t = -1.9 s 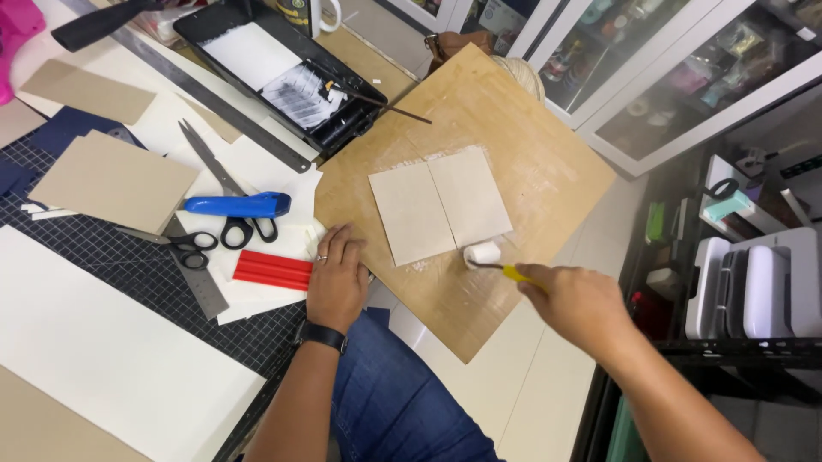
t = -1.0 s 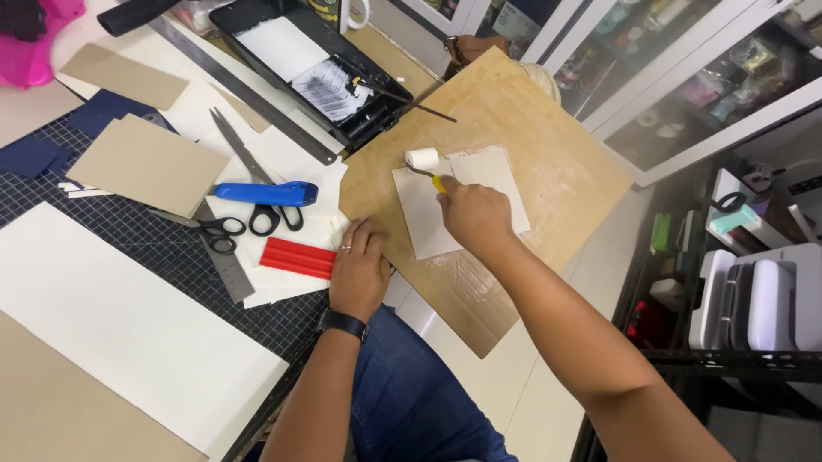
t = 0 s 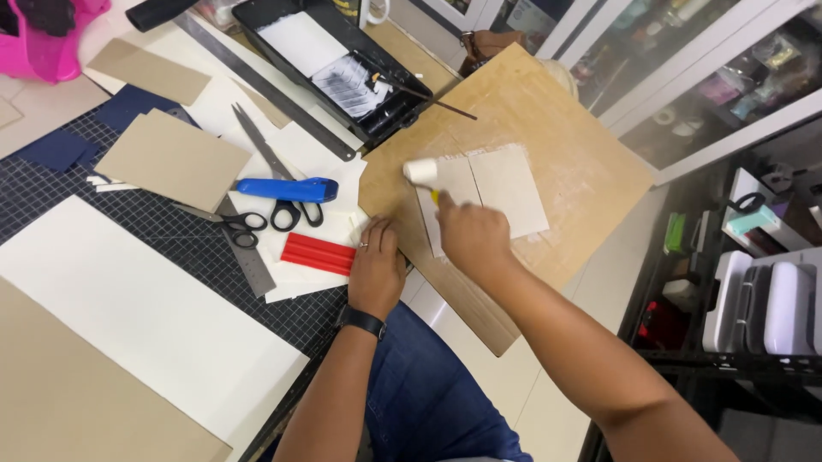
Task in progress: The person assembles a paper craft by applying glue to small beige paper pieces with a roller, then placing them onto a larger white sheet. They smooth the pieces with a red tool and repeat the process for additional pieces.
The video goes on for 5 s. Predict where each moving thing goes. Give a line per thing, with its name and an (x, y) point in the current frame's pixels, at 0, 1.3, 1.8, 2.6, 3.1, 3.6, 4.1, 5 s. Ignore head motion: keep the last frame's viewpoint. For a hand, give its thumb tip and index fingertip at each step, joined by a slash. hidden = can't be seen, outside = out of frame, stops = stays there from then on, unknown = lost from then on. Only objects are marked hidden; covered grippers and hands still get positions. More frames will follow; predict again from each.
glue roller with yellow handle: (434, 193) (376, 106) stops
small beige card: (439, 208) (439, 208) (445, 202) (403, 248) (347, 301) (187, 321) (72, 331) (144, 309)
left hand: (395, 250)/(398, 232) (438, 245)/(422, 209) (428, 218)/(410, 204) (372, 278)/(350, 261) (296, 364)/(283, 344) outside outside (72, 369)/(56, 343)
right hand: (445, 217)/(444, 201) (401, 108)/(400, 83) (540, 236)/(539, 218) (472, 251)/(453, 244) (373, 296)/(323, 297) (156, 342)/(110, 339) (12, 355)/(41, 346) (95, 376)/(114, 303)

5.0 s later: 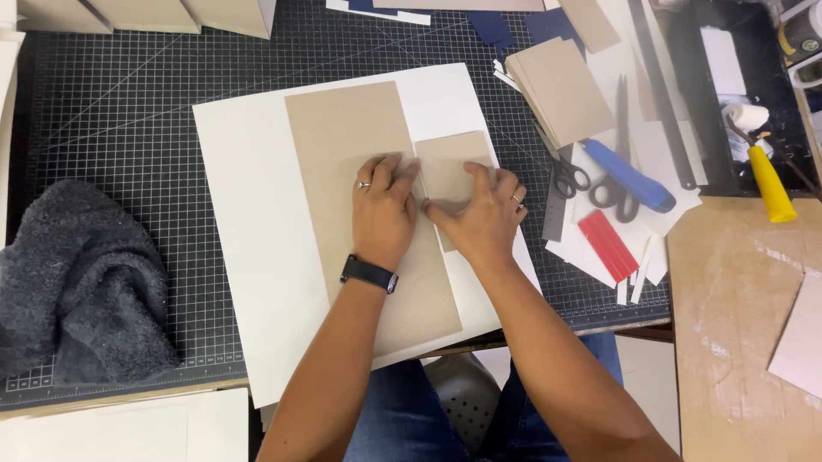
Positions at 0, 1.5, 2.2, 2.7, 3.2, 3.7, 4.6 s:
left hand: (405, 189)/(416, 165) (405, 188)/(417, 165) (405, 190)/(417, 167) (424, 197)/(418, 167) (434, 219)/(415, 162) (443, 236)/(414, 160) (441, 240)/(415, 157)
right hand: (423, 207)/(468, 168) (425, 210)/(465, 167) (422, 215)/(464, 170) (427, 219)/(464, 174) (435, 221)/(463, 175) (437, 223)/(461, 173) (442, 222)/(469, 160)

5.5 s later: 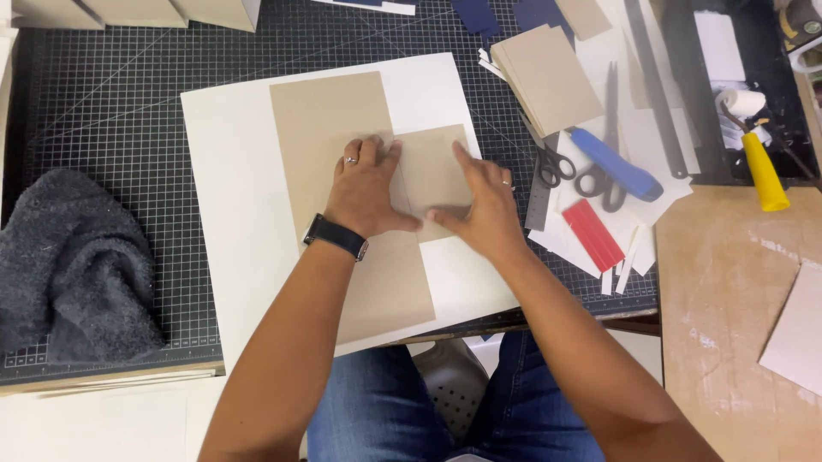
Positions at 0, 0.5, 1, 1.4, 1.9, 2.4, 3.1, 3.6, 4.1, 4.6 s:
small beige card: (434, 181) (440, 180) (439, 183) (439, 183) (439, 183) (439, 183) (439, 210) hidden hidden hidden
large white sheet with beige panel: (348, 210) (348, 210) (348, 210) (348, 210) (348, 210) (348, 210) (351, 233) (334, 219) (317, 204) (348, 226)
red plastic scraper: (593, 235) (593, 235) (593, 235) (593, 235) (593, 235) (593, 235) (593, 235) (595, 232) (588, 223) (419, 234)
left hand: (420, 228)/(395, 148) (419, 226)/(399, 153) (418, 231)/(400, 154) (414, 228)/(409, 157) (415, 239)/(409, 159) (414, 262)/(424, 200) (357, 375)/(383, 319) unknown
right hand: (428, 214)/(455, 141) (454, 184)/(477, 144) (443, 215)/(453, 153) (472, 214)/(461, 148) (481, 231)/(451, 147) (481, 231)/(447, 128) (383, 203)/(391, 160) (587, 203)/(602, 189) (578, 227)/(600, 210) (429, 235)/(418, 226)

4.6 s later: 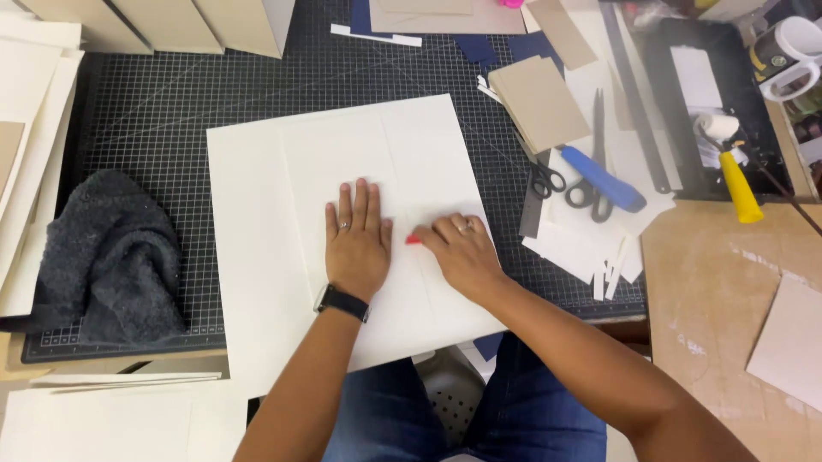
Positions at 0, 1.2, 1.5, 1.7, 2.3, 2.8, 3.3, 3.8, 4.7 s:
red plastic scraper: (419, 239) (422, 171) (451, 240) (448, 188) (468, 252) (495, 228) (459, 130) (478, 247) (408, 156)
left hand: (389, 223)/(375, 191) (395, 223)/(384, 189) (407, 221)/(391, 187) (427, 225)/(413, 191) (428, 225)/(414, 191) (431, 215)/(409, 178) (430, 215)/(410, 177) (417, 222)/(400, 184) (409, 220)/(394, 184)
right hand: (428, 241)/(419, 233) (434, 182)/(424, 176) (462, 238)/(452, 235) (458, 194)/(450, 189) (477, 255)/(467, 250) (485, 243)/(502, 245) (455, 147)/(470, 144) (493, 253)/(485, 247) (427, 160)/(421, 156)

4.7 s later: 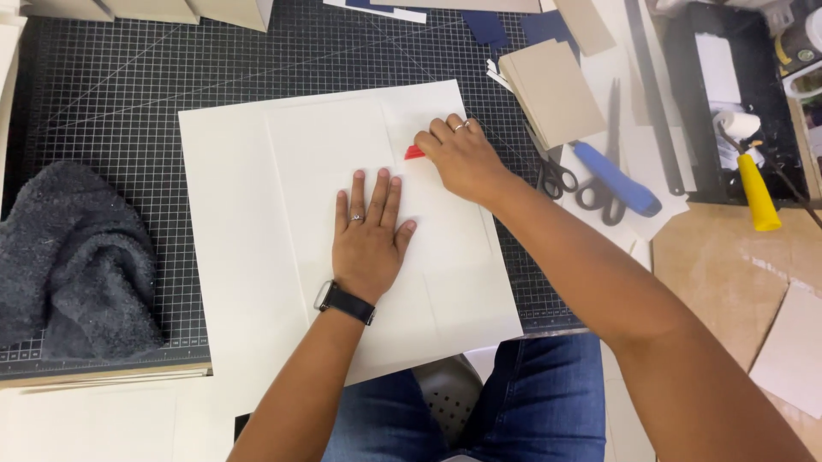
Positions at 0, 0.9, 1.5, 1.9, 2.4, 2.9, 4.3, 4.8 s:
red plastic scraper: (416, 151) (402, 162) (428, 272) (424, 258) (432, 255) (434, 273) (397, 163) (397, 166)
left hand: (414, 221)/(398, 179) (399, 215)/(386, 177) (394, 215)/(380, 178) stops
right hand: (433, 152)/(425, 147) (423, 172)/(412, 163) (443, 269)/(433, 264) (441, 254)/(430, 250) (447, 255)/(438, 249) (455, 273)/(444, 265) (415, 169)/(406, 163) (414, 173)/(405, 167)

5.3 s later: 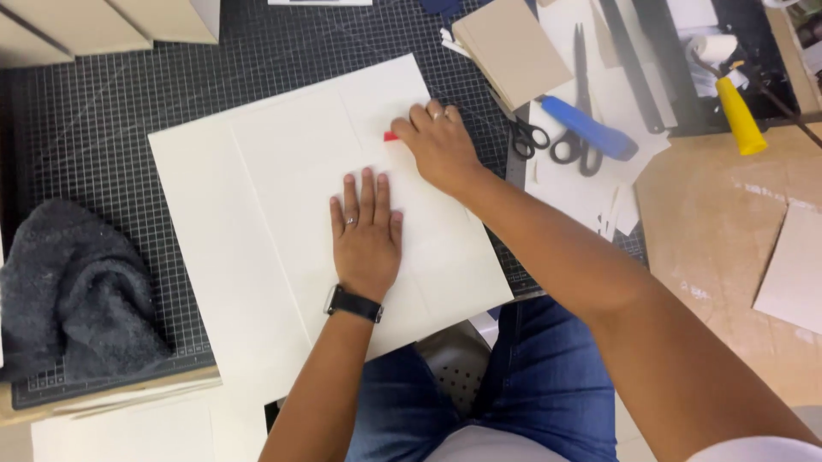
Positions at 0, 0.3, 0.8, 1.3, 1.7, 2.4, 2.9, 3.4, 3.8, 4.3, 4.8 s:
red plastic scraper: (393, 136) (444, 231) (440, 207) (468, 191) (440, 130) (399, 123) (382, 136) (406, 180) (386, 162) (373, 145) (406, 227)
left hand: (398, 214)/(383, 177) (399, 214)/(384, 177) (400, 212)/(384, 174) (408, 196)/(387, 160) (410, 196)/(390, 159) (382, 201)/(361, 164) (381, 200)/(361, 164) (381, 201)/(360, 165) (383, 202)/(365, 164) (380, 202)/(358, 165) (377, 199)/(358, 165)
right hand: (413, 144)/(404, 138) (458, 219)/(448, 221) (452, 205)/(444, 203) (465, 203)/(482, 204) (437, 146)/(455, 143) (416, 124)/(412, 121) (399, 134)/(391, 128) (422, 172)/(416, 170) (411, 152)/(401, 149) (395, 143)/(385, 140) (426, 221)/(418, 219)

